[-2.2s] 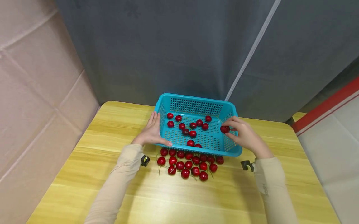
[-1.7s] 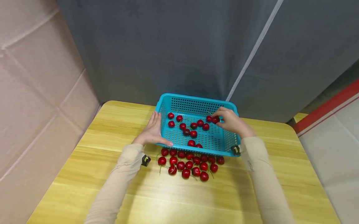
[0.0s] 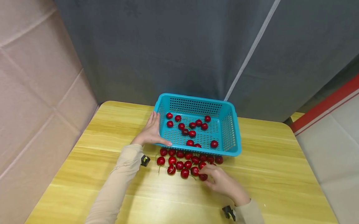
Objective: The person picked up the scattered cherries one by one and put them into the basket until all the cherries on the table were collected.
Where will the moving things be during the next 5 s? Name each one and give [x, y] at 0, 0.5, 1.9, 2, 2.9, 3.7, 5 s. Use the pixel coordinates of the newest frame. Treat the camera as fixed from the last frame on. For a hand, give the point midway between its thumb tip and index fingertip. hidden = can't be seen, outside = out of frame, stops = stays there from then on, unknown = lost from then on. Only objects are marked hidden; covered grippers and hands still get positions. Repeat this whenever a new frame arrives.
red cherry: [203, 177] [203, 178] [207, 174] [207, 174] [215, 165] [222, 151] [209, 118]
right hand: [201, 180] [201, 183] [206, 178] [207, 177] [216, 168] [224, 154] [207, 120]

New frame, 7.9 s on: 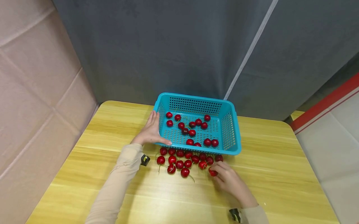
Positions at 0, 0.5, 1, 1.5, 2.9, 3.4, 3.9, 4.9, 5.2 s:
red cherry: [214, 172] [217, 168] [224, 146] [221, 123] [215, 128] stops
right hand: [213, 175] [217, 170] [224, 150] [221, 126] [215, 116] [210, 136] [202, 176] stops

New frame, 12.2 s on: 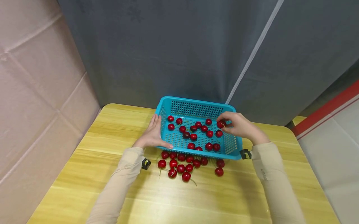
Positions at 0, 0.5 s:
red cherry: [221, 124] [213, 116]
right hand: [220, 127] [210, 120]

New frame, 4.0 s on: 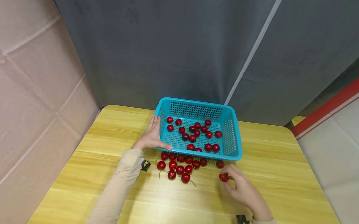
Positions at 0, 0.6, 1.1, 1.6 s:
red cherry: [224, 177] [235, 139] [221, 118] [211, 114]
right hand: [223, 181] [234, 144] [220, 121] [209, 117]

